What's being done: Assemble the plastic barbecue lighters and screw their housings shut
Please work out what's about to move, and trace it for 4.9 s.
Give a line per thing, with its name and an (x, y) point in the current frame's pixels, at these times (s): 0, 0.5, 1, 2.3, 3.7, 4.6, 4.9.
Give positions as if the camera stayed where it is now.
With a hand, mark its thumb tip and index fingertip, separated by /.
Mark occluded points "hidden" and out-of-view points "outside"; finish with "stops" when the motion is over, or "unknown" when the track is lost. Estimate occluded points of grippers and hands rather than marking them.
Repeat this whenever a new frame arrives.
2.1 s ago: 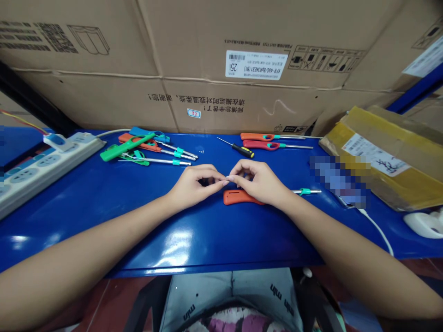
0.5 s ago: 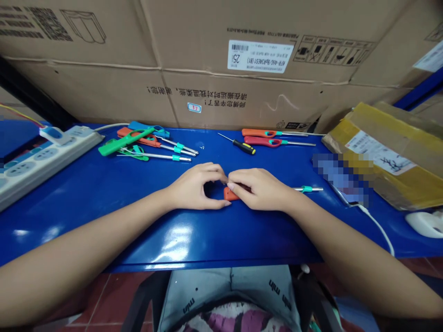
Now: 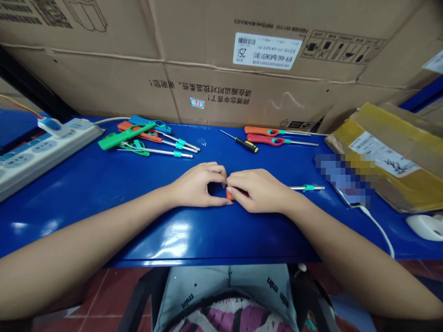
orange barbecue lighter: (230, 196) (230, 197) (231, 196) (260, 195) (261, 196) (251, 196) (253, 196)
black and yellow screwdriver: (243, 143) (243, 143) (243, 143) (244, 144) (290, 128) (256, 163) (258, 161)
left hand: (229, 201)/(228, 193) (230, 202)/(227, 193) (229, 202)/(226, 193) (235, 205)/(240, 190) (235, 206)/(243, 192) stops
right hand: (234, 191)/(236, 198) (233, 193)/(238, 198) (235, 191)/(241, 196) (254, 154)/(249, 142) (334, 97)/(302, 106) (256, 163)/(249, 151) (258, 161)/(251, 150)

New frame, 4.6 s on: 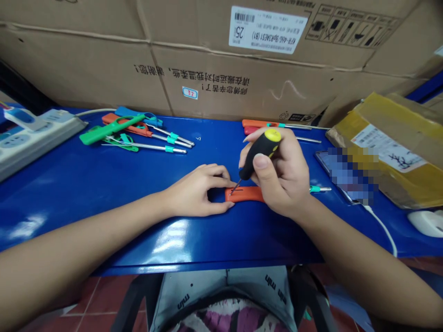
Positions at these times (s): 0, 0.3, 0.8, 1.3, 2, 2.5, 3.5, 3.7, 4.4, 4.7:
black and yellow screwdriver: (255, 159) (257, 156) (265, 152) (257, 155) (249, 162) (262, 170) (255, 164) (252, 162) (256, 166) (253, 167)
right hand: (255, 158)/(247, 144) (257, 155)/(248, 143) (275, 146)/(260, 136) (262, 155)/(248, 139) (245, 177)/(238, 135) (250, 178)/(233, 158) (238, 177)/(232, 138) (248, 169)/(230, 138) (258, 169)/(231, 136) (255, 170)/(227, 135)

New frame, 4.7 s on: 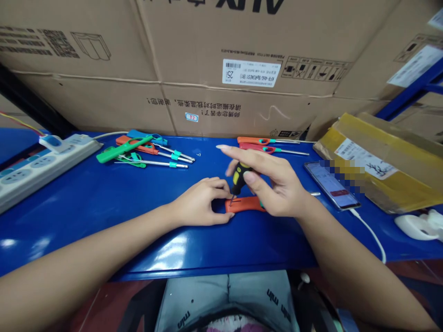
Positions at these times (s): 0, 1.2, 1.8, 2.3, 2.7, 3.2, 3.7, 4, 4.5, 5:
orange barbecue lighter: (248, 204) (246, 205) (248, 204) (244, 205) (239, 206) (238, 205) (240, 205) (242, 206) (246, 208) (239, 205)
black and yellow screwdriver: (239, 178) (242, 176) (253, 178) (249, 175) (245, 178) (239, 181) (248, 175) (248, 176) (248, 178) (250, 173)
right hand: (241, 180)/(219, 155) (234, 190)/(224, 167) (245, 176)/(227, 169) (236, 193)/(221, 162) (240, 188)/(219, 164) (235, 186)/(214, 167) (236, 187)/(222, 167) (236, 189)/(222, 167) (232, 189)/(223, 170) (228, 180)/(229, 165)

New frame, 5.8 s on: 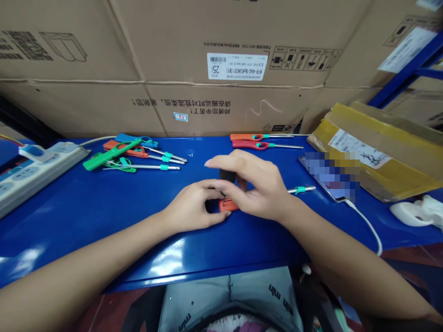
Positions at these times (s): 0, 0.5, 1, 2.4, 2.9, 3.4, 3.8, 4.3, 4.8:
orange barbecue lighter: (229, 205) (240, 201) (239, 204) (220, 180) (219, 184) (214, 186) (211, 184) (211, 181) (214, 178)
black and yellow screwdriver: (228, 176) (240, 147) (222, 157) (209, 149) stops
left hand: (225, 211)/(228, 202) (221, 216)/(227, 194) (226, 211)/(232, 199) (205, 184)/(208, 175) (212, 191)/(209, 185) (213, 195)/(213, 188) (210, 192)/(210, 188) (210, 190)/(212, 183) (210, 187)/(209, 179)
right hand: (218, 182)/(209, 169) (237, 153)/(247, 147) (232, 164)/(227, 155) (250, 181)/(251, 181) (264, 180)/(267, 180) (236, 183)/(238, 185) (233, 179)/(233, 182) (235, 175)/(234, 179) (238, 172)/(236, 178)

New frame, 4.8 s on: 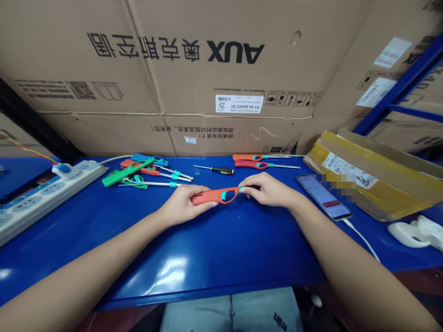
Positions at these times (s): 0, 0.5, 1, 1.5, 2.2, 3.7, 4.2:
orange barbecue lighter: (220, 196) (221, 196) (256, 177) (251, 170) (254, 172) stops
black and yellow screwdriver: (218, 170) (218, 170) (218, 170) (218, 170) (207, 162) (215, 162) (215, 162)
green lighter housing cover: (127, 172) (127, 172) (127, 172) (127, 172) (127, 172) (142, 166) (136, 168)
lighter mechanism with metal nozzle: (161, 184) (161, 184) (171, 187) (175, 186) (181, 185) (165, 184) (170, 185)
left hand: (216, 203)/(214, 196) (207, 199)/(211, 186) (163, 188)/(177, 181) (164, 184)/(174, 179) (166, 182)/(179, 178) (138, 173)/(138, 165) (124, 187)/(133, 170)
right hand: (241, 190)/(239, 196) (230, 206)/(225, 189) (259, 183)/(256, 176) (249, 174)/(248, 164) (217, 163)/(212, 160) (202, 182)/(195, 177) (184, 199)/(186, 192)

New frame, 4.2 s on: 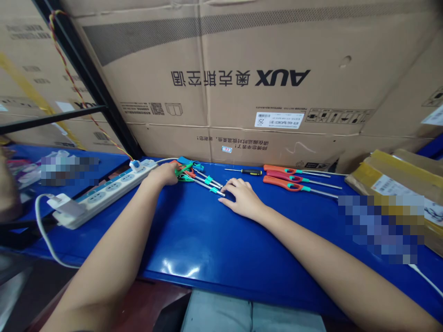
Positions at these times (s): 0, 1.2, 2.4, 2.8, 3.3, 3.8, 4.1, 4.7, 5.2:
green lighter housing cover: (181, 169) (248, 207) (250, 217) (252, 213) (262, 207) (266, 207) (266, 207) (266, 207) (265, 203)
green lighter housing shell: hidden (253, 218) (248, 224) (255, 230) (256, 230) (261, 230) (260, 229) (264, 232) (264, 232)
lighter mechanism with metal nozzle: (206, 186) (290, 230) (264, 225) (275, 227) (275, 227) (306, 223) (287, 220) (280, 214) (281, 210)
left hand: (173, 183)/(179, 170) (238, 220)/(249, 205) (214, 177)/(216, 174) (237, 193)/(241, 186) (239, 231)/(243, 214) (254, 241)/(250, 226) (256, 236)/(252, 230) (252, 213)/(251, 214) (251, 215)/(248, 207)
right hand: (220, 200)/(221, 194) (264, 227)/(268, 205) (261, 229)/(257, 216) (264, 212)/(264, 216) (278, 214)/(281, 211) (290, 216)/(292, 217) (281, 231)/(288, 225) (288, 212)/(292, 215) (299, 215)/(298, 215)

